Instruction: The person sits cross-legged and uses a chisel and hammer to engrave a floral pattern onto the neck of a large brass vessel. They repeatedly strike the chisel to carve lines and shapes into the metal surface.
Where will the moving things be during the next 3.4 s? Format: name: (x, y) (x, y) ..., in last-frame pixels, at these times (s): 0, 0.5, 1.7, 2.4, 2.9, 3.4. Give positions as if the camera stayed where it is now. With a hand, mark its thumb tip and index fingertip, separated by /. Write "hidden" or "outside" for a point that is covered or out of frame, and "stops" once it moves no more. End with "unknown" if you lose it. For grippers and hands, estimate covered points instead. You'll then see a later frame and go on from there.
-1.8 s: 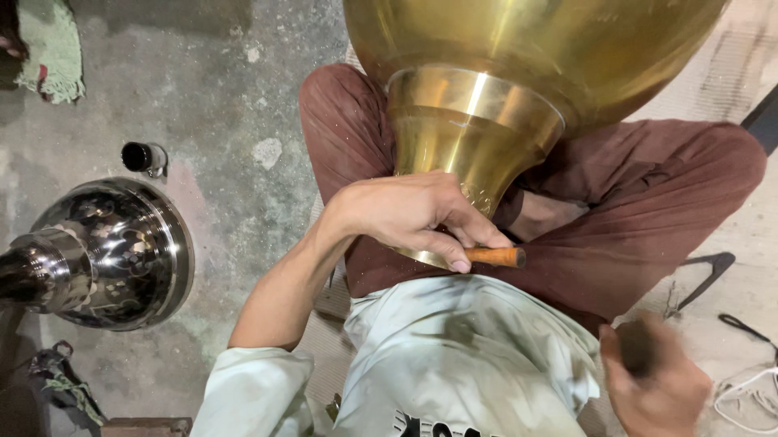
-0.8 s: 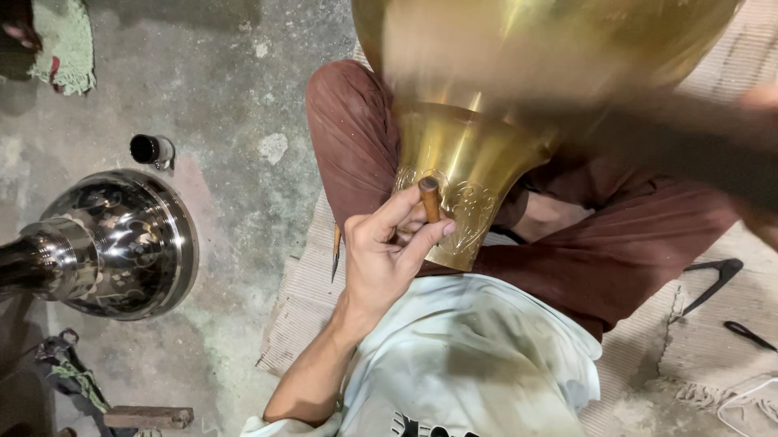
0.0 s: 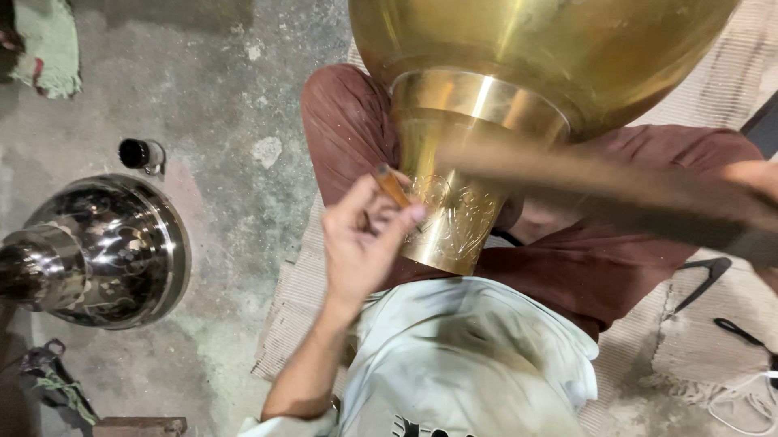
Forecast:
orange-handled chisel: (396, 192) (462, 204) (485, 253) (384, 152) (398, 165) (425, 183)
wooden mallet stick: (614, 194) (637, 206) (698, 349) (585, 252) (572, 231) (572, 231)
large brass vessel: (517, 70) (517, 70) (517, 70) (517, 70) (525, 40) (540, 63)
left hand: (424, 207)/(411, 180) (461, 234)/(472, 170) (461, 266)/(511, 237) (401, 167)/(393, 140) (412, 165)/(412, 152) (440, 182)/(439, 175)
right hand: (696, 236)/(712, 187) (670, 270)/(695, 230) (672, 350)/(698, 323) (567, 286)/(617, 259) (529, 250)/(578, 198) (514, 275)/(578, 186)

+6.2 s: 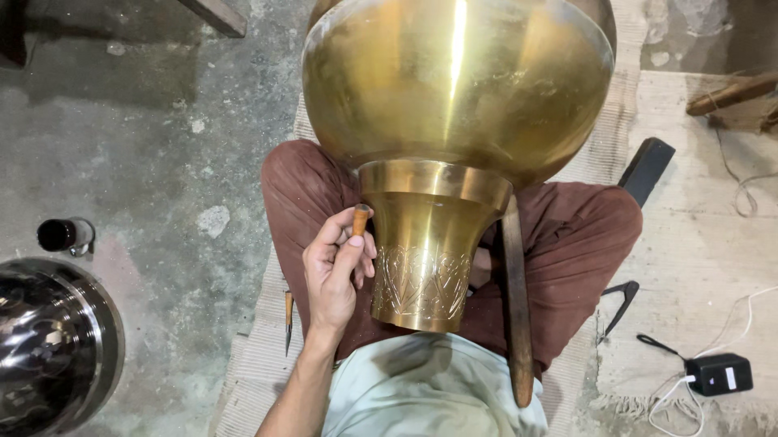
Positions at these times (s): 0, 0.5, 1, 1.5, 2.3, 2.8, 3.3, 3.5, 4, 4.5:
orange-handled chisel: (359, 226) (371, 228) (362, 233) (362, 232) (356, 232) (365, 236) (421, 304) (436, 311) (448, 319) (447, 320)
black metal divider compass: (621, 299) (621, 299) (621, 299) (611, 294) (604, 316) (653, 312) (555, 283) (535, 277) (529, 276) (525, 277)
left hand: (358, 236)/(366, 209) (370, 235)/(383, 216) (370, 240)/(375, 228) (371, 239)/(375, 227) (364, 239)/(371, 228) (373, 244)/(377, 234) (432, 302)/(437, 285) (444, 308)/(458, 274) (452, 316)/(468, 272) (456, 313)/(468, 274)
right hand: outside (522, 322)/(528, 280) (558, 282)/(575, 262) (612, 305)/(623, 255) (606, 292)/(623, 290) (666, 306)/(666, 297) (580, 281)/(583, 257) (563, 277)/(561, 252) (532, 296)/(555, 256) (524, 302)/(548, 253)

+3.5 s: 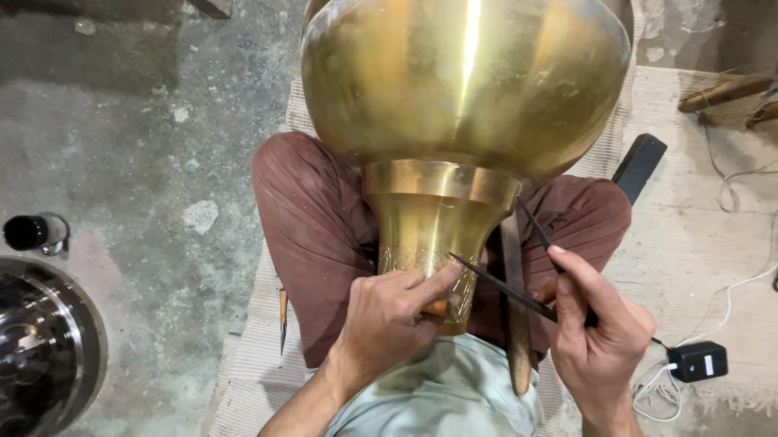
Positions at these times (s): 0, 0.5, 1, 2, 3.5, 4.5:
orange-handled chisel: (435, 308) (447, 316) (447, 317) (266, 262) hidden hidden
black metal divider compass: (539, 277) (524, 269) (519, 269) (553, 282) (498, 301) (517, 281)
left hand: (443, 305)/(459, 271) (450, 312)/(468, 270) (454, 310)/(468, 272) (268, 265)/(267, 249) (403, 248)/(497, 205) (427, 259)/(390, 180)
right hand: (564, 275)/(562, 251) (532, 294)/(557, 255) (523, 300)/(551, 252) (539, 296)/(573, 249) (518, 293)/(519, 264) (532, 292)/(536, 258)

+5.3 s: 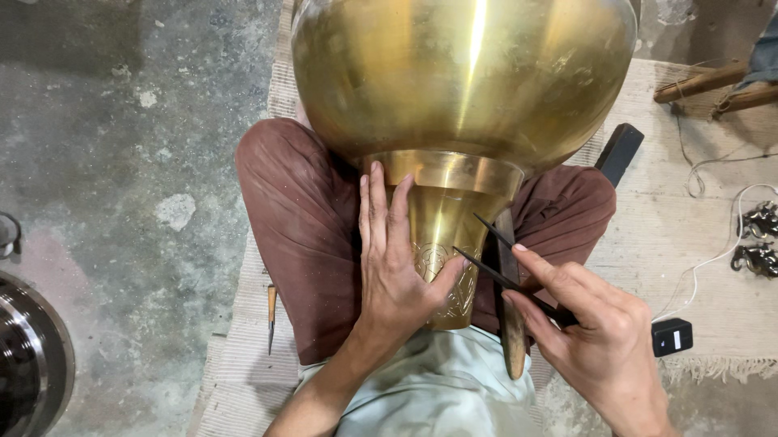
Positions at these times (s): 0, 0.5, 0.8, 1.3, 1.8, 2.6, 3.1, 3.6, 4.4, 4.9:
black metal divider compass: (513, 271) (514, 270) (514, 270) (481, 245) (461, 233) (464, 232) (465, 231) (470, 230) (479, 228) (488, 248)
left hand: (461, 259)/(403, 174) (462, 258)/(403, 175) (465, 258)/(405, 175) (451, 259)/(395, 174) (425, 281)/(443, 179) (494, 275)/(515, 199) (364, 240)/(346, 129) (394, 249)/(402, 181) (405, 254)/(414, 206) (424, 275)/(443, 236)
right hand: (512, 298)/(521, 242) (514, 298)/(520, 243) (514, 297)/(518, 242) (526, 299)/(492, 238) (520, 260)/(458, 225) (527, 259)/(463, 214) (519, 268)/(470, 220) (482, 211)/(468, 211) (514, 240)/(484, 201) (488, 273)/(498, 222)

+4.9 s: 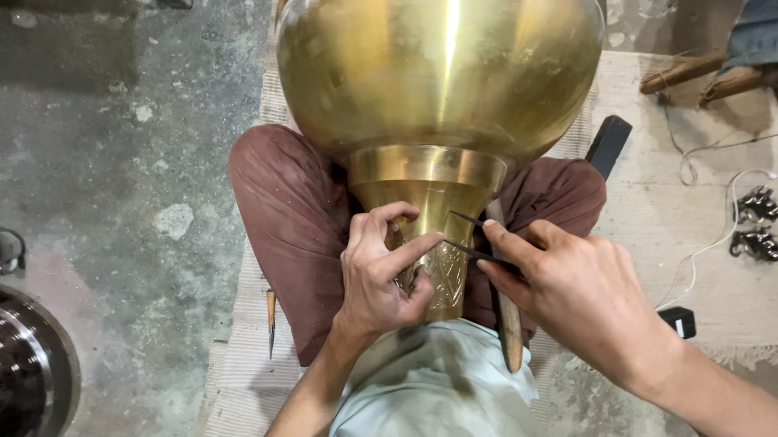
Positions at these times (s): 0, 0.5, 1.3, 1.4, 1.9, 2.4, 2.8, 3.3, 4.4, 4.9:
black metal divider compass: (480, 243) (471, 253) (465, 267) (464, 267) (469, 263) (468, 260) (464, 258) (471, 256) (498, 274) (496, 275)
left hand: (419, 273)/(435, 233) (412, 277)/(432, 238) (407, 283)/(430, 245) (409, 283)/(430, 245) (417, 278)/(438, 241) (420, 276)/(439, 238) (417, 275)/(436, 236) (421, 273)/(438, 235) (441, 300)/(455, 259) (444, 301)/(460, 263)
right hand: (481, 267)/(488, 217) (469, 280)/(482, 235) (456, 293)/(479, 257) (456, 293)/(481, 258) (458, 285)/(488, 278) (459, 282)/(488, 287) (457, 275)/(491, 298) (461, 273)/(490, 254) (495, 298)/(506, 259) (497, 302)/(504, 261)

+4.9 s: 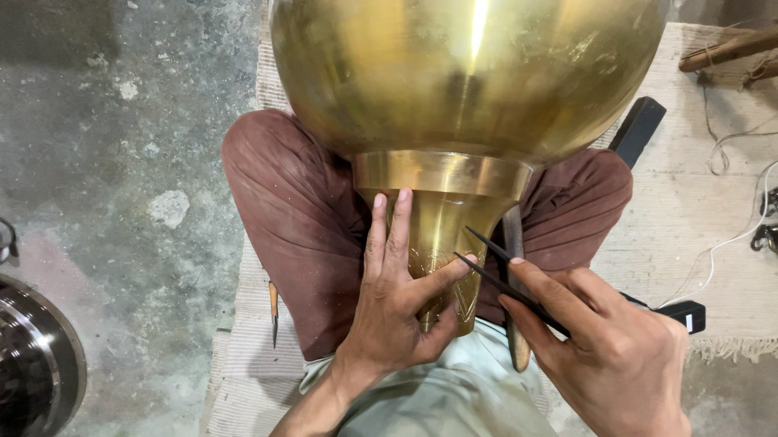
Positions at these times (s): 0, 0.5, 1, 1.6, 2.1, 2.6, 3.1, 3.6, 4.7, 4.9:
black metal divider compass: (511, 277) (505, 267) (472, 233) (483, 221) (492, 213) (481, 246) (477, 256) (494, 270) stops
left hand: (453, 299)/(471, 261) (450, 296)/(458, 259) (420, 275)/(396, 233) (433, 267)/(405, 218) (448, 280)/(453, 227) (439, 289)/(447, 229) (433, 292)/(435, 231) (438, 301)/(444, 262) (453, 305)/(466, 257) (456, 305)/(466, 256)
right hand: (509, 304)/(520, 263) (502, 297)/(514, 250) (529, 263)/(482, 230) (485, 224)/(530, 220) (561, 227)/(493, 192) (481, 278)/(489, 227) (475, 287)/(491, 238) (489, 298)/(509, 251) (499, 299)/(507, 251) (500, 298)/(507, 251)

